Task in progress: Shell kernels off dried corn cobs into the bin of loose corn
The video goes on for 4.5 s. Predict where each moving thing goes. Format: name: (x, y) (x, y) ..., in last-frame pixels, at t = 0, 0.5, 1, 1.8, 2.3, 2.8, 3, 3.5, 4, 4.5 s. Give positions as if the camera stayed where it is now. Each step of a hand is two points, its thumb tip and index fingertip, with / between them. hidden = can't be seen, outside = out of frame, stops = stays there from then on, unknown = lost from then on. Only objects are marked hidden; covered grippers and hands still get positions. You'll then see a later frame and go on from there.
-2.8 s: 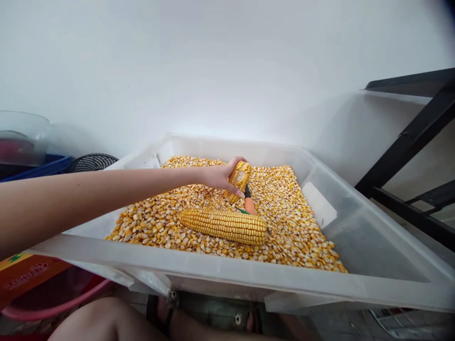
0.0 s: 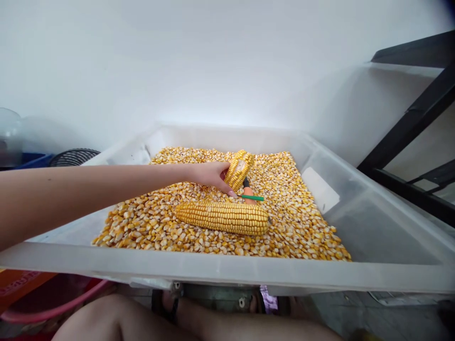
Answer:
partly shelled corn cob: (238, 170) (249, 175) (269, 193) (272, 205) (270, 203) (273, 204) (274, 205) (271, 201) (274, 206) (274, 206)
small green tool: (252, 198) (268, 218) (268, 218) (268, 218) (268, 218) hidden hidden hidden hidden hidden
left hand: (233, 196)/(236, 178) (249, 179)/(241, 176) (269, 192)/(257, 188) (265, 187)/(256, 195) (261, 182)/(257, 194) (265, 216)/(260, 192) (264, 219)/(262, 191) (265, 218)/(260, 191) (270, 219)/(262, 191) (270, 219)/(258, 193)

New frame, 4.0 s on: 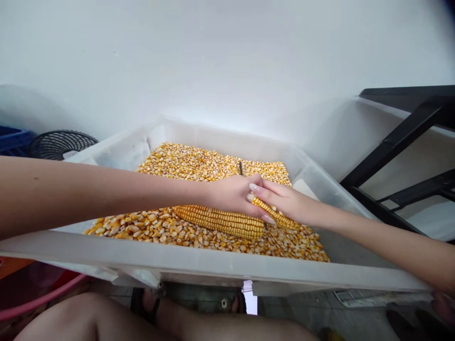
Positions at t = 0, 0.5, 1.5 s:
partly shelled corn cob: (274, 211) (274, 211) (261, 197)
left hand: (271, 223)/(262, 196) (270, 223)/(259, 198) (251, 208)/(256, 183)
right hand: (255, 192)/(242, 188) (257, 192)/(245, 192) (266, 208)/(254, 176)

